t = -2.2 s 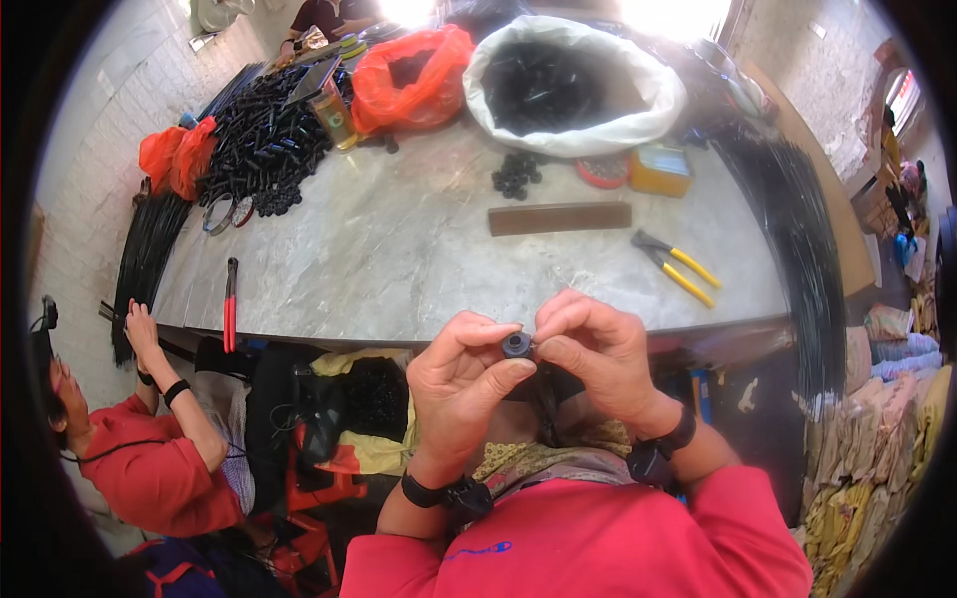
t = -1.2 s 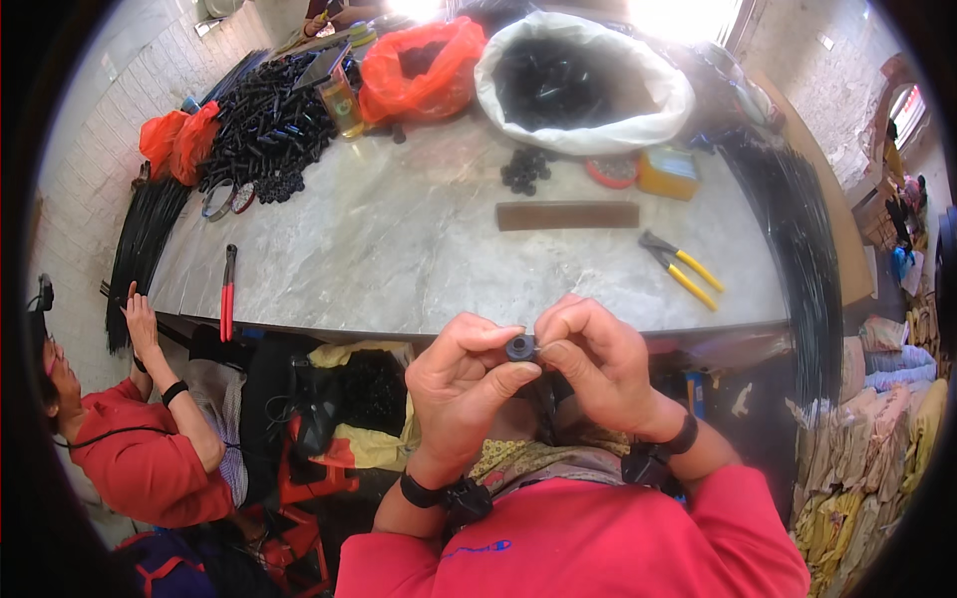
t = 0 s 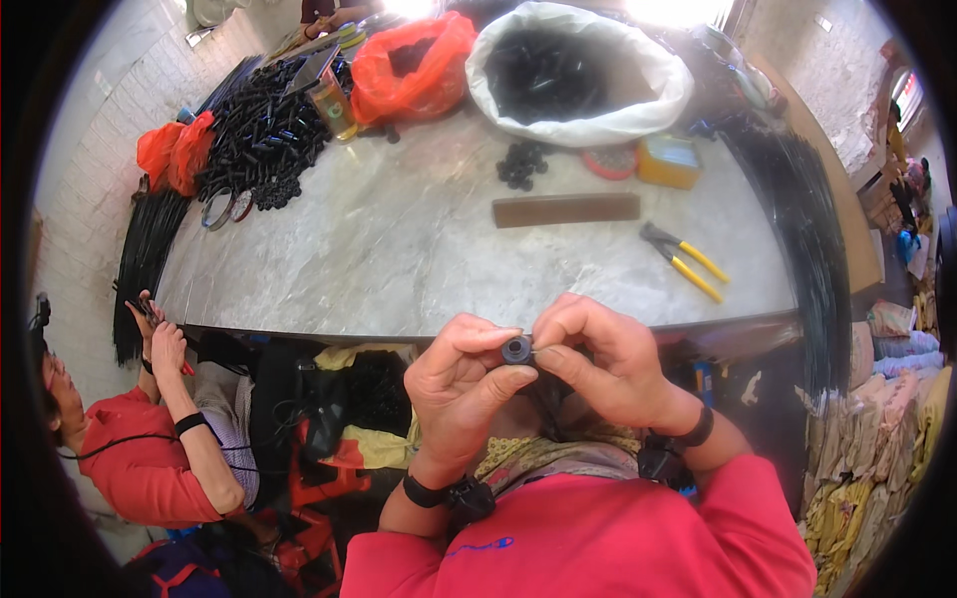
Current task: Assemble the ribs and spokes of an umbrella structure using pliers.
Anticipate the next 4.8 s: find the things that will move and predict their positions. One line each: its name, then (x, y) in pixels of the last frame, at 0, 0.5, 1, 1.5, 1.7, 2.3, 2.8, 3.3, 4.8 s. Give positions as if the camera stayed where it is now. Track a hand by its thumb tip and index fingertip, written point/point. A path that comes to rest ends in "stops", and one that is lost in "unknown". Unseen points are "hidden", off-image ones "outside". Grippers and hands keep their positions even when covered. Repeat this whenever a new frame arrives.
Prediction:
black umbrella frame: (534, 383) (523, 381) (518, 389) (521, 390) (522, 391) (527, 392) (536, 395) (537, 406) (524, 415)
yellow-handled pliers: (680, 257) (680, 257) (679, 252) (681, 308) (631, 377) (617, 376) (626, 379) (626, 384) (617, 397)
left hand: (535, 376)/(512, 333) (514, 378)/(496, 340) (496, 367)/(485, 330) (504, 368)/(494, 333) (508, 371)/(497, 335) (527, 358)/(514, 323) (542, 364)/(529, 330) (545, 383)/(538, 345) (536, 390)/(528, 352)
right hand: (540, 357)/(542, 348) (530, 354)/(538, 347) (671, 267)/(690, 241) (675, 332)/(658, 320) (632, 407)/(622, 396) (627, 402)/(625, 396) (633, 414)/(618, 398) (641, 424)/(608, 388) (637, 433)/(609, 394)

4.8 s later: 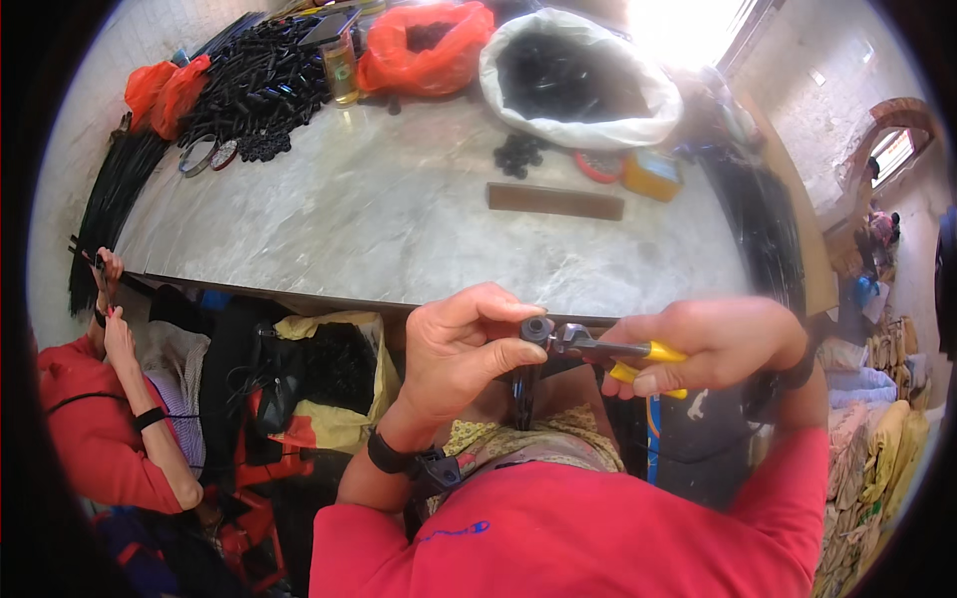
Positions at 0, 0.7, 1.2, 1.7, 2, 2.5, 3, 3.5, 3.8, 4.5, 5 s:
black umbrella frame: (525, 377) (525, 381) (529, 380) (518, 382) (521, 385) (525, 390) (511, 390) (510, 390) (513, 392) stops
yellow-handled pliers: (618, 359) (623, 363) (646, 356) (611, 368) (611, 372) (632, 369) (602, 369) (609, 366) (620, 368) stops
right hand: (636, 393)/(602, 362) (636, 391)/(621, 395) (640, 389)/(648, 383) (626, 397)/(588, 385) (626, 397)/(598, 392) (632, 391)/(636, 404) (617, 401)/(588, 387) (613, 396)/(606, 395) (614, 393)/(627, 404) (619, 402)/(619, 404) (625, 402)/(606, 390)

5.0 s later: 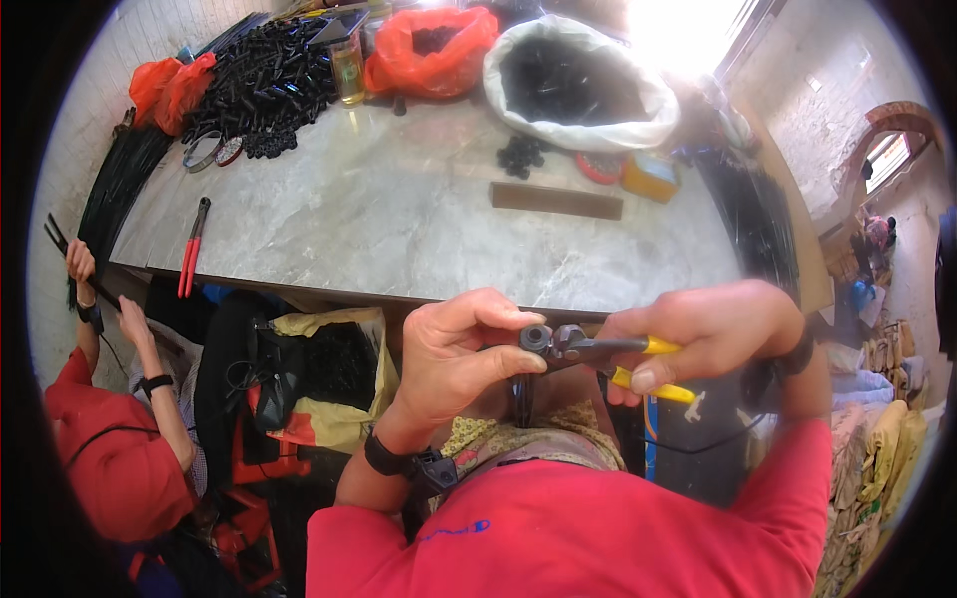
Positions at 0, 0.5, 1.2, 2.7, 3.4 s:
black umbrella frame: (523, 383) (528, 380) (529, 381) (527, 362) (527, 357)
yellow-handled pliers: (622, 359) (621, 356) (628, 359) (601, 336) (593, 333)
left hand: (539, 363)/(530, 325) (533, 360)/(529, 321) (538, 364)/(534, 322) (520, 337)/(507, 302) (500, 332)/(486, 296)
right hand: (631, 384)/(611, 375) (634, 392)/(608, 368) (628, 382)/(631, 386) (608, 361)/(612, 351) (584, 358)/(595, 355)

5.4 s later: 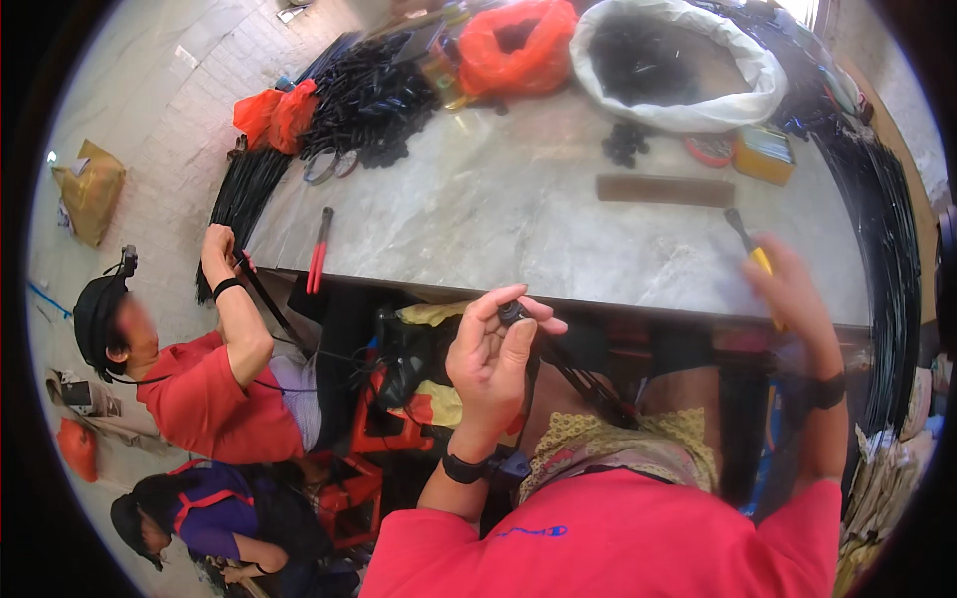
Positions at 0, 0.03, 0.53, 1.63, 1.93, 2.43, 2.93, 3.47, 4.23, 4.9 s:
black umbrella frame: (568, 366) (568, 368) (559, 378) (575, 389) (579, 395) (589, 397) (588, 391) (561, 367) (554, 377) (619, 366)
yellow-handled pliers: (757, 257) (756, 255) (788, 225) (647, 352) (643, 355) (648, 355) (641, 350) (786, 234) (799, 251) (799, 251)
left hand: (530, 325)/(516, 285) (532, 327)/(515, 286) (550, 347)/(527, 306) (499, 293)/(557, 310) (516, 298)/(573, 318) (529, 295)/(579, 316) (525, 287)/(572, 315) (552, 302)/(534, 273) (527, 349)/(530, 347) (523, 346)/(532, 322)
right hand: (745, 263)/(752, 251) (743, 262)/(752, 246) (776, 229)/(797, 223) (641, 379)/(655, 371) (647, 382)/(663, 380) (643, 388)/(666, 386) (636, 378)/(654, 376) (775, 238)/(790, 237) (668, 400)/(669, 394) (729, 419)/(714, 431)

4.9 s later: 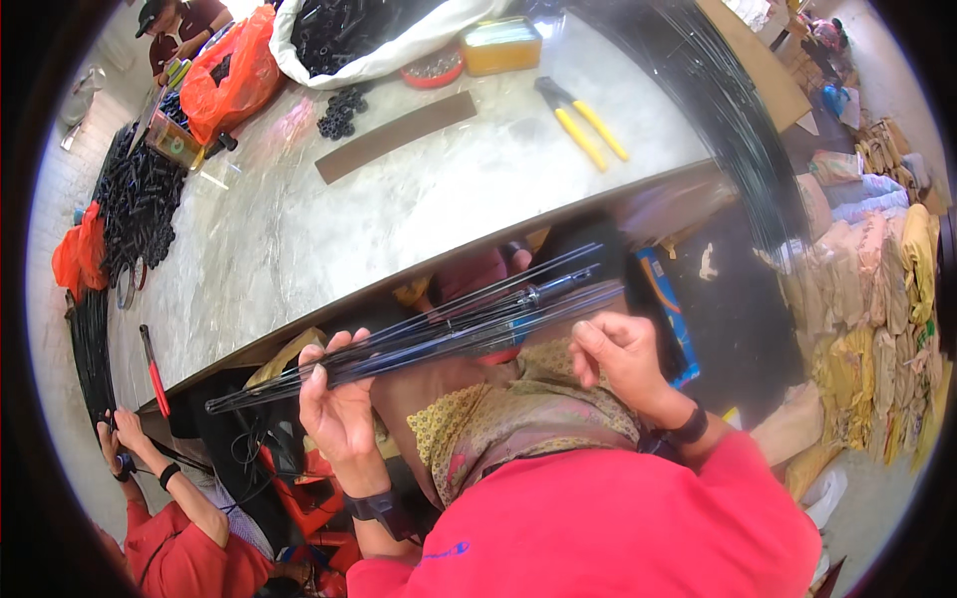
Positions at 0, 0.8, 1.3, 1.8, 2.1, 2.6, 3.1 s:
black umbrella frame: (426, 342) (453, 320) (650, 161) (606, 243) (616, 249) (650, 230) (660, 285)
left hand: (318, 376)/(314, 348) (368, 384)/(346, 300) (436, 331)/(452, 328) (548, 240)/(556, 213) (566, 260)/(572, 240) (549, 252)/(547, 238) (442, 233)/(514, 210)
right hand: (578, 334)/(572, 353) (649, 224)/(630, 233) outside (625, 50)/(631, 65) (655, 67)/(658, 82) (695, 96)/(708, 111) (734, 109)/(745, 131)

